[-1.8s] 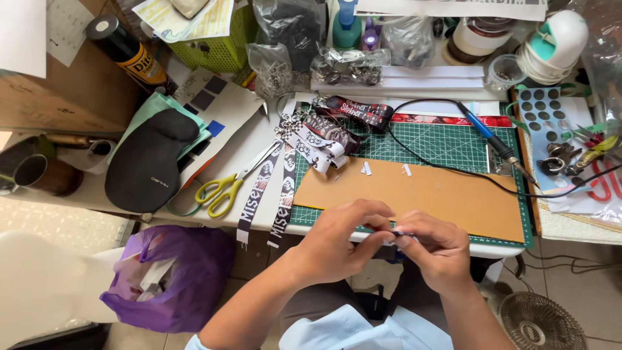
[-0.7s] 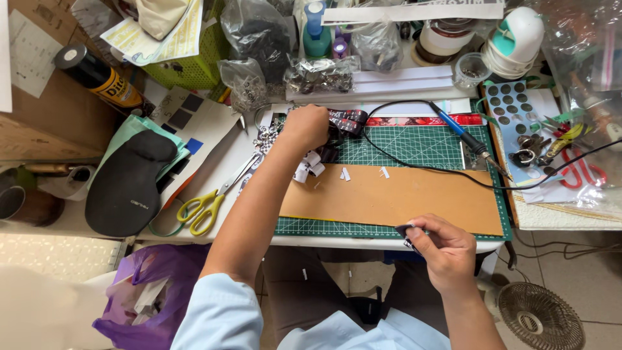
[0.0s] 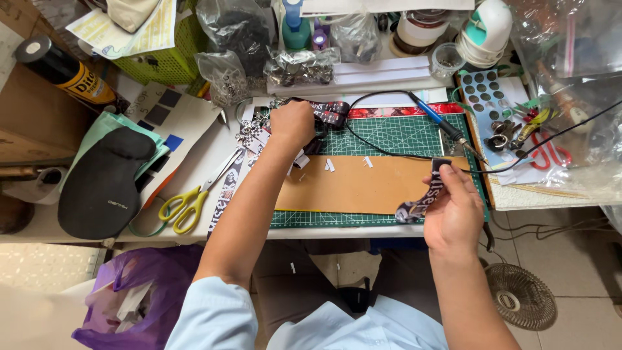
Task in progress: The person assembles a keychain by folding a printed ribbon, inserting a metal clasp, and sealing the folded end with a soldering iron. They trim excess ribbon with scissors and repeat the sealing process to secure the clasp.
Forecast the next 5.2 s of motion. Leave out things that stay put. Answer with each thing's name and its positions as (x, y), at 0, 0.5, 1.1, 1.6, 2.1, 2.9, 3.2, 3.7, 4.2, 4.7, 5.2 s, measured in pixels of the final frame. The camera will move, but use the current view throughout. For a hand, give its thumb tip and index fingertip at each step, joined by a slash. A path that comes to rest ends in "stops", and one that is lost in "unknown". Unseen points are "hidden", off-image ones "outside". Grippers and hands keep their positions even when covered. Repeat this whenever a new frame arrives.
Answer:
black and white Misery printed ribbon: (429, 194) (456, 203) (454, 206) (436, 218) (429, 219) (420, 217) (398, 206) (389, 212) (382, 215) (379, 233) (368, 234)
metal swivel clasp: hidden hidden hidden hidden hidden (277, 93) (334, 154) (380, 203) (386, 233) (378, 235) (366, 249)
left hand: (301, 127)/(302, 124) (289, 113)/(294, 113) (283, 119)/(291, 111) (296, 123)/(288, 125) (287, 125)/(294, 119) (283, 103)/(281, 89) (333, 159)/(340, 152) (377, 217)/(378, 209) (377, 231)/(376, 219) (370, 243)/(371, 224) (358, 234)/(359, 227)
right hand: (448, 171)/(449, 165) (485, 176)/(480, 177) (476, 181)/(475, 179) (460, 192)/(456, 187) (448, 197)/(444, 191) (436, 197)/(432, 189) (404, 198)/(403, 188) (386, 206)/(391, 200) (387, 215)/(389, 209) (378, 234)/(383, 230) (374, 236)/(373, 222)

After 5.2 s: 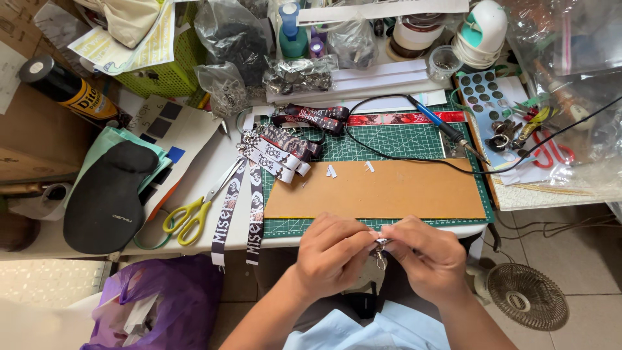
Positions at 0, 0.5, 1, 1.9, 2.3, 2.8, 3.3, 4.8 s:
black and white Misery printed ribbon: (381, 243) (395, 239) (377, 192) (349, 207) (378, 239) (372, 242) (364, 235) (384, 200)
metal swivel clasp: (380, 258) (379, 245) (380, 226) (383, 236) (391, 224) (407, 241) (395, 236) hidden
left hand: (371, 243)/(373, 236) (371, 233)/(371, 227) (374, 230)/(370, 227) (380, 239)/(372, 235) (378, 248)/(372, 222) (381, 256)/(385, 229) (378, 244)/(379, 225) (376, 203)/(379, 198)
right hand: (386, 244)/(385, 231) (382, 260)/(385, 227) (380, 234)/(383, 227) (394, 246)/(389, 232) (400, 236)/(390, 229) (396, 240)/(389, 230) (392, 243)/(387, 234) (392, 207)/(390, 196)

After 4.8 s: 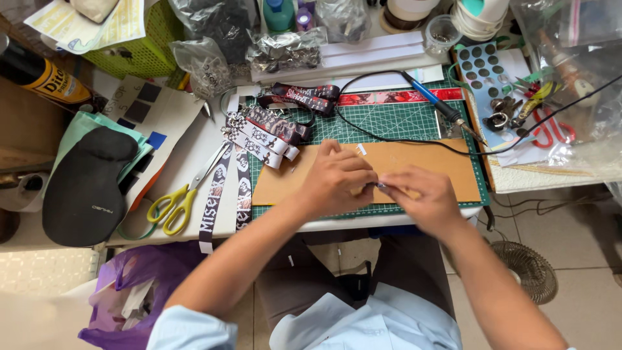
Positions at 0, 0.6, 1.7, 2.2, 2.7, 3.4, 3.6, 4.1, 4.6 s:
black and white Misery printed ribbon: (377, 184) (355, 154) (308, 188) (301, 185) (348, 182) (346, 180) (347, 180) (342, 179) (324, 182)
left hand: (368, 187)/(372, 182) (360, 193)/(365, 189) (367, 190)/(365, 175) (363, 190)/(362, 185) (360, 197)/(362, 187) (355, 196)/(354, 189) (353, 195)/(352, 189) (350, 194)/(356, 186) (293, 195)/(292, 182)
right hand: (385, 191)/(383, 180) (384, 193)/(378, 181) (379, 195)/(370, 185) (384, 192)/(371, 183) (386, 194)/(368, 184) (386, 195)/(368, 186) stops

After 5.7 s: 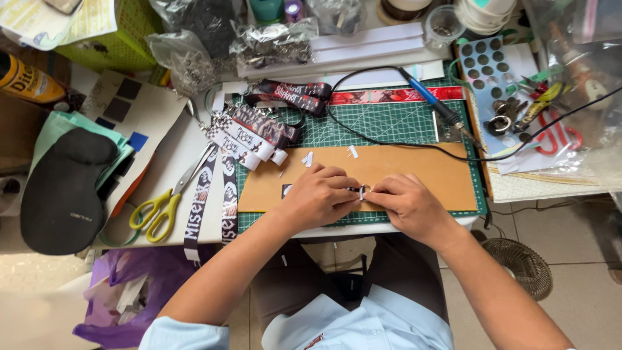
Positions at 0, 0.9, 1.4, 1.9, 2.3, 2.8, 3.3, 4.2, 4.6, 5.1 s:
black and white Misery printed ribbon: (348, 191) (337, 197) (343, 197) (323, 197) (335, 196) (342, 195) (355, 199) (354, 200) (324, 195) (354, 196)
blue soldering iron: (439, 106) (439, 106) (420, 82) (296, 149) (308, 166) (314, 168) (348, 166) (360, 169) (315, 88) (427, 89)
left hand: (355, 205)/(353, 200) (414, 122)/(395, 140) (423, 76)/(422, 87) (314, 154)/(311, 152) (337, 180)/(332, 177) (342, 184)/(338, 181) (364, 188)/(351, 180) (368, 192)/(355, 184) (326, 79)/(323, 99) (460, 89)/(425, 114)

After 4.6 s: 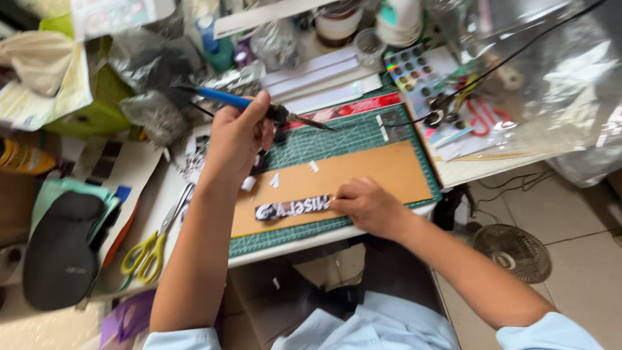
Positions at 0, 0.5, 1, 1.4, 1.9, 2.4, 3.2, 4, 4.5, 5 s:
black and white Misery printed ribbon: (294, 207) (322, 203) (296, 213) (308, 205) (296, 211) (316, 216) (342, 220) (353, 229) (377, 225) (391, 223)
metal swivel clasp: hidden hidden hidden (330, 199) (332, 203) (336, 215) (365, 214) (369, 194) (405, 189) (421, 187)
blue soldering iron: (258, 108) (373, 92) (377, 103) stops
left hand: (265, 99)/(268, 117) (401, 87)/(377, 116) (332, 196)/(332, 182) (324, 216)/(325, 206) (327, 207)/(326, 185) (315, 226)/(317, 227) (332, 223)/(329, 188) (351, 214)/(342, 189) (390, 197)/(383, 181) (384, 102)/(371, 122)
right hand: (345, 210)/(332, 206) (349, 214)/(329, 206) (355, 211)/(337, 207) (348, 210)/(332, 205) (342, 204)/(332, 192) (352, 213)/(338, 204) (352, 215)/(350, 201) (371, 215)/(366, 213) (402, 204)/(400, 201) (419, 205)/(415, 201)

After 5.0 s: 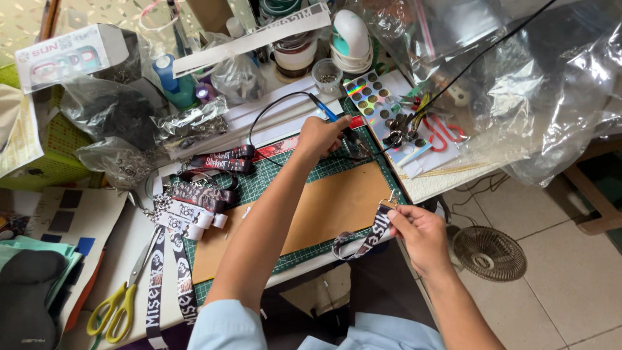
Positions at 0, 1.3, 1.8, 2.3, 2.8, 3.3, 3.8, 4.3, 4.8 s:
black and white Misery printed ribbon: (367, 236) (371, 226) (370, 226) (369, 226) (371, 224) (369, 224) (367, 228) (341, 237) (334, 236)
metal swivel clasp: (392, 196) (406, 190) (405, 190) (404, 191) (403, 194) (399, 194) (403, 190) (354, 194) (351, 193)
blue soldering iron: (336, 122) (324, 227) (324, 226) (323, 227) (326, 231) (325, 230) (305, 217) (307, 201) (302, 198)
left hand: (347, 118)/(337, 138) (349, 226)/(344, 214) (351, 224)/(344, 213) (348, 225)/(342, 213) (353, 227)/(346, 216) (352, 227)/(345, 216) (332, 213)/(325, 202) (339, 214)/(319, 203) (336, 212)/(314, 197)
right hand: (391, 215)/(387, 211) (399, 208)/(395, 207) (398, 208)/(395, 207) (396, 208)/(393, 207) (395, 210)/(392, 208) (391, 211)/(390, 209) (398, 207)/(394, 206) (355, 214)/(354, 212) (356, 213)/(352, 210)

